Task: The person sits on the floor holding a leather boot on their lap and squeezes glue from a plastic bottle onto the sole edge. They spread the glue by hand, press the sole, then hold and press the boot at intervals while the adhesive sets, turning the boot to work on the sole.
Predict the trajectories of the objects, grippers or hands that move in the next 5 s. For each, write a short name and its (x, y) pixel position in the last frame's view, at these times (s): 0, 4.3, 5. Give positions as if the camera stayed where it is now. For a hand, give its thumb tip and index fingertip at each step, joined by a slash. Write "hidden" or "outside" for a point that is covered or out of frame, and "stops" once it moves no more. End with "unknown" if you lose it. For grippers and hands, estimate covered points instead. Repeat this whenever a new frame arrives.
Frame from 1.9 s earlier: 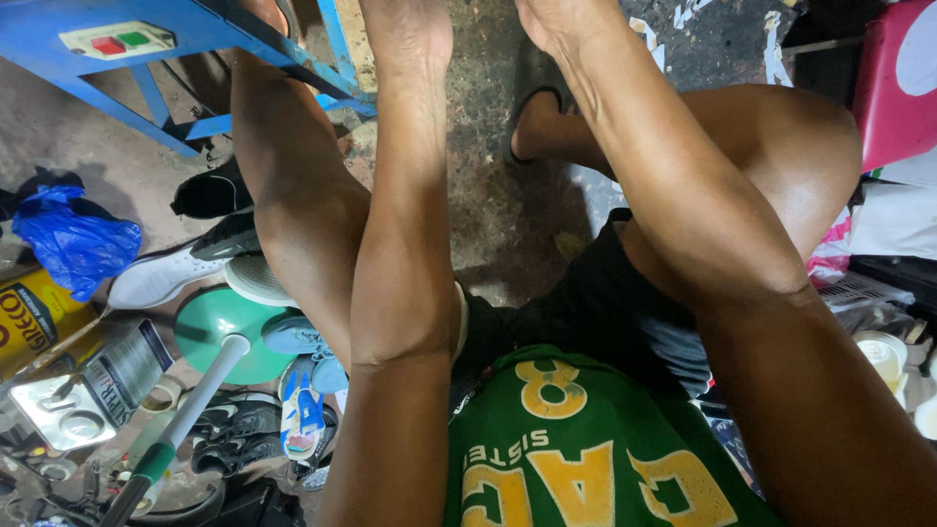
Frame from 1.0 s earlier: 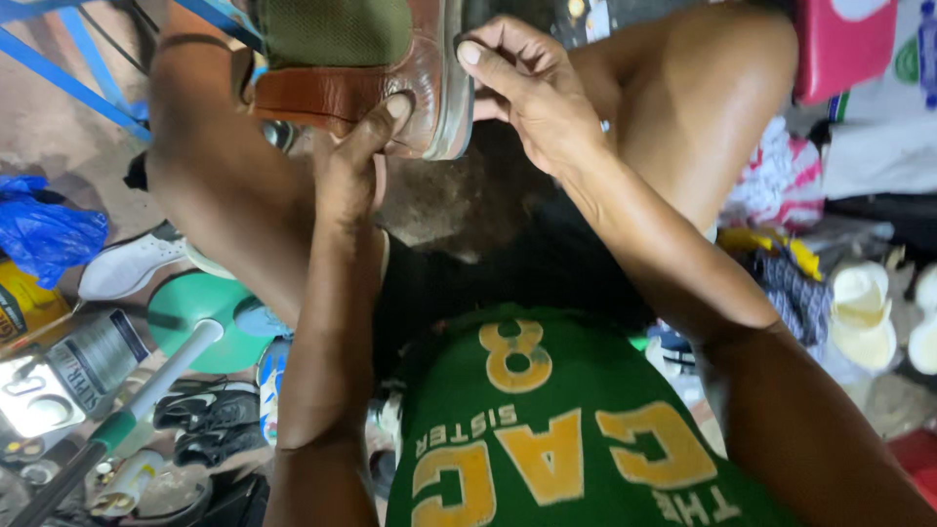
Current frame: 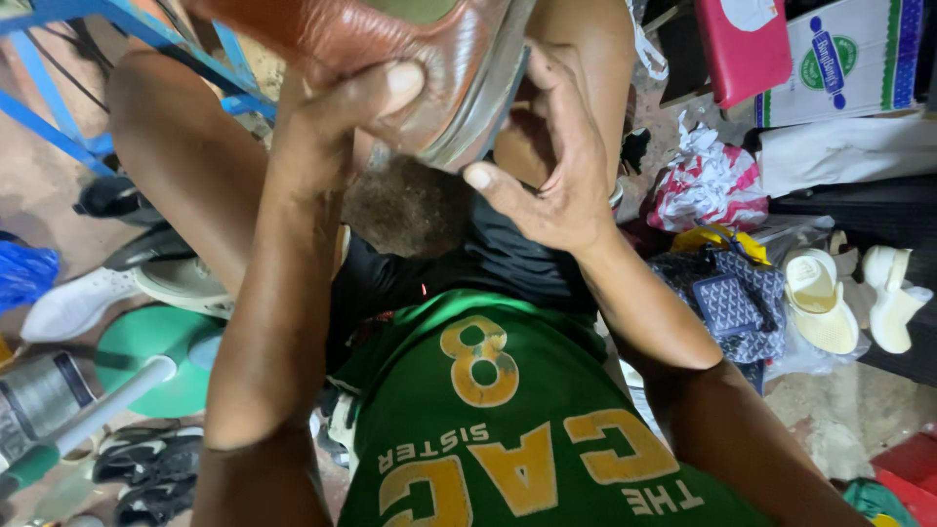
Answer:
brown leather boot with green elastic panel: (403, 56) (434, 48) (464, 52)
right hand: (473, 173)/(522, 44) (522, 134)/(506, 39) (525, 119)/(512, 26)

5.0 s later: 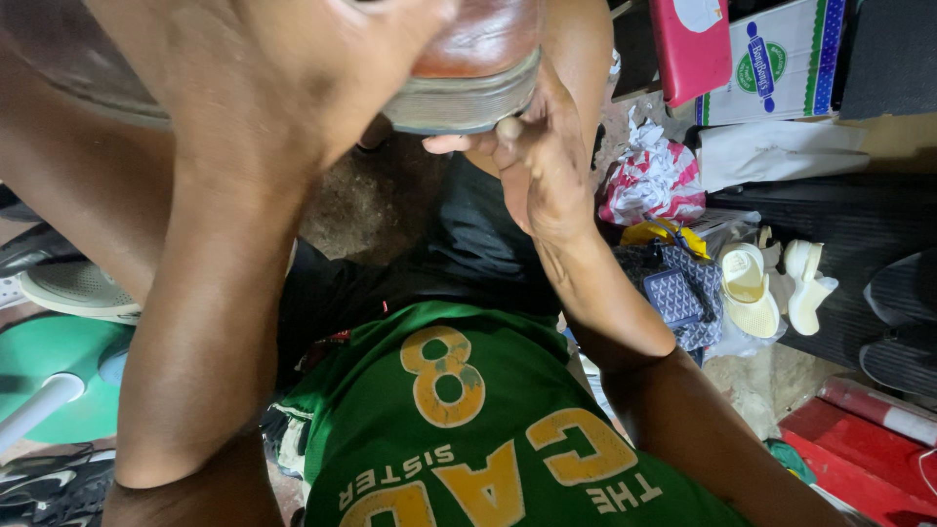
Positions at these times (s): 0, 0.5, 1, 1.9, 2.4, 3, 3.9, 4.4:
brown leather boot with green elastic panel: (432, 51) (399, 51) (386, 32) (317, 69) (348, 81) (334, 84) (174, 7) outside
left hand: (360, 17)/outside outside unknown
right hand: (500, 132)/(485, 25) (456, 127)/(448, 52) (401, 105)/(470, 24) (325, 89)/outside (344, 93)/outside (354, 98)/(349, 10) (281, 15)/(265, 17) outside

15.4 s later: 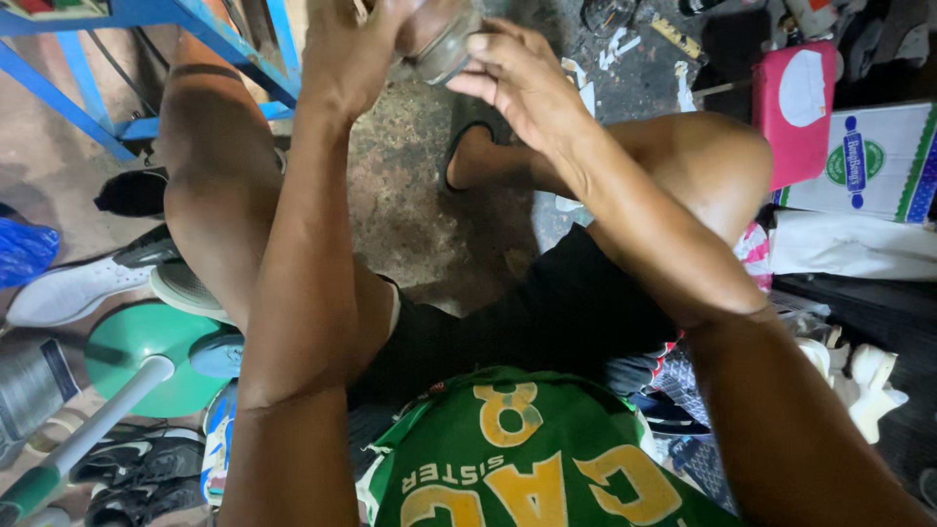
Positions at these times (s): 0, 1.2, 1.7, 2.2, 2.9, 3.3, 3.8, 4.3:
brown leather boot with green elastic panel: (425, 29) (452, 80) (506, 127) (523, 158) (487, 173) (481, 181) (468, 182) (458, 191)
right hand: (477, 41)/(453, 22) (491, 232)/(608, 104) (545, 216)/(608, 168) (581, 164)/(611, 155) (531, 172)/(552, 166) (522, 172)/(542, 173) (504, 177)/(522, 177) (490, 189)/(501, 174)

